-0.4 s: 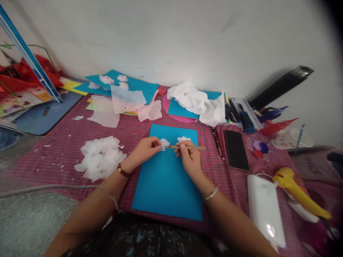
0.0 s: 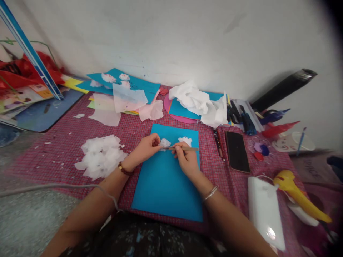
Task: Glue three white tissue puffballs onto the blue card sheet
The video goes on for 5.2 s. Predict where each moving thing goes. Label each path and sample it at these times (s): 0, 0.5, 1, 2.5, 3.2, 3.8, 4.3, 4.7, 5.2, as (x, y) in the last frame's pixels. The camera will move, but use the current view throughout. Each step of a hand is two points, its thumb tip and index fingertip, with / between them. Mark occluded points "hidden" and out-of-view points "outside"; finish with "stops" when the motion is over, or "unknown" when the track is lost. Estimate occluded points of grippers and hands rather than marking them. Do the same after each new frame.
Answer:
small white tissue piece: hidden hidden hidden hidden hidden (155, 131) (158, 146) (162, 150) (161, 153)
left hand: (162, 147)/(159, 146) (157, 138)/(153, 141) (133, 128)/(128, 132) (101, 150)/(98, 160) (95, 164)/(97, 166) (157, 131)/(154, 128) (157, 143)/(158, 145) (160, 147)/(160, 148) (158, 153)/(159, 154)
right hand: (177, 146)/(172, 148) (169, 154)/(164, 155) (186, 141)/(181, 145) (181, 143)/(178, 147) (179, 144)/(177, 148) (177, 146)/(174, 148) (177, 144)/(174, 146) (178, 144)/(175, 146) (182, 143)/(179, 146)

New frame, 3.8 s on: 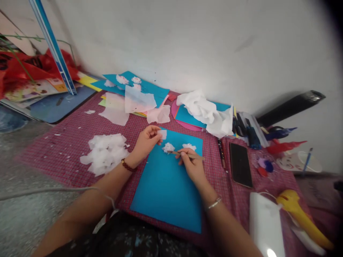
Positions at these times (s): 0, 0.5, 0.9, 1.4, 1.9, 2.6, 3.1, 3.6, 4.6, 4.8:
small white tissue piece: (162, 134) (163, 149) (166, 153) (165, 157) (167, 153) hidden hidden hidden hidden hidden
left hand: (164, 135)/(161, 131) (162, 146)/(163, 148) (164, 151)/(164, 152) (163, 156)/(163, 157) (162, 150)/(165, 150) (164, 143)/(164, 144) (130, 124)/(131, 128) (114, 162)/(125, 158) (129, 154)/(131, 156) (137, 146)/(141, 148)
right hand: (182, 152)/(178, 153) (182, 150)/(178, 151) (183, 150)/(180, 151) (187, 149)/(184, 152) (184, 151)/(180, 154) (178, 155)/(173, 155) (188, 148)/(184, 153) (186, 150)/(182, 154) (188, 148)/(183, 152) (190, 148)/(186, 152)

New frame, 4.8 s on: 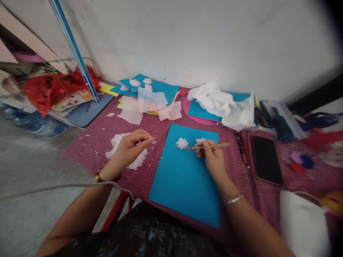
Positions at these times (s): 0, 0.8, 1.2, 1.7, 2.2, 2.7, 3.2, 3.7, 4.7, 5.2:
small white tissue piece: (153, 141) (183, 153) (184, 147) hidden hidden hidden hidden hidden hidden hidden
small white tissue piece: hidden hidden hidden hidden hidden hidden hidden hidden (176, 152) (182, 146)
left hand: (151, 141)/(155, 142) (184, 151)/(182, 153) (182, 147)/(181, 148) (181, 138)/(177, 140) (165, 130)/(162, 133) (143, 151)/(143, 151) (143, 140)/(141, 143) (143, 142)/(141, 145) (178, 151)/(177, 152) (180, 146)/(180, 145)

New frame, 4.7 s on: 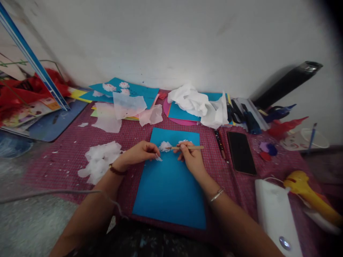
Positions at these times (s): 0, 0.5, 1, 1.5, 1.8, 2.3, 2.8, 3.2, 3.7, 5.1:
small white tissue piece: (159, 158) (165, 151) hidden hidden hidden hidden hidden hidden hidden hidden
small white tissue piece: hidden hidden hidden hidden hidden hidden (147, 142) (158, 149) (165, 150) (166, 153)
left hand: (160, 157)/(160, 158) (163, 151)/(163, 150) (162, 146)/(161, 146) (128, 147)/(127, 149) (125, 163)/(125, 164) (117, 156)/(118, 158) (148, 144)/(148, 141) (156, 149)/(156, 151) (162, 153)/(164, 148) (162, 152)/(162, 154)

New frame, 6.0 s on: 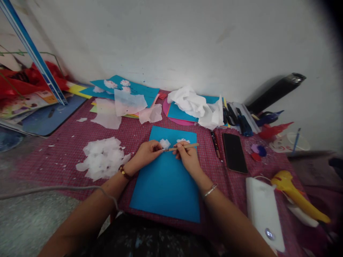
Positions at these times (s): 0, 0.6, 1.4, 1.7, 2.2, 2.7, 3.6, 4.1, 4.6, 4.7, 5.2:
left hand: (162, 151)/(161, 152) (162, 150)/(160, 152) (161, 150)/(160, 152) (160, 148)/(159, 151) (159, 152)/(160, 149) (158, 147)/(158, 149) (158, 147)/(158, 149) (158, 147)/(158, 149) (158, 147)/(158, 149) (158, 146)/(156, 149) (117, 150)/(116, 153)

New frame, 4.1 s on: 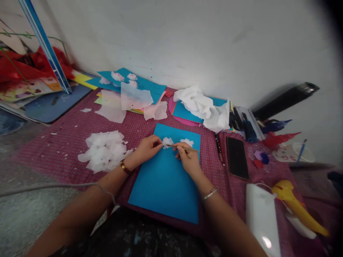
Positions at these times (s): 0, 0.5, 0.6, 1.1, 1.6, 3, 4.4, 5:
small white tissue piece: hidden hidden hidden hidden hidden (141, 151) (168, 149) (169, 148)
left hand: (162, 144)/(161, 147) (162, 145)/(160, 147) (161, 144)/(159, 146) (121, 144)/(119, 147) (114, 159)/(116, 160) (138, 154)/(139, 146) (165, 150)/(165, 151) (166, 147)/(165, 149)
right hand: (178, 146)/(174, 146) (178, 145)/(174, 146) (179, 145)/(173, 146) (187, 142)/(182, 147) (185, 143)/(181, 148) (182, 143)/(178, 144) (184, 141)/(179, 144) (185, 142)/(181, 147)

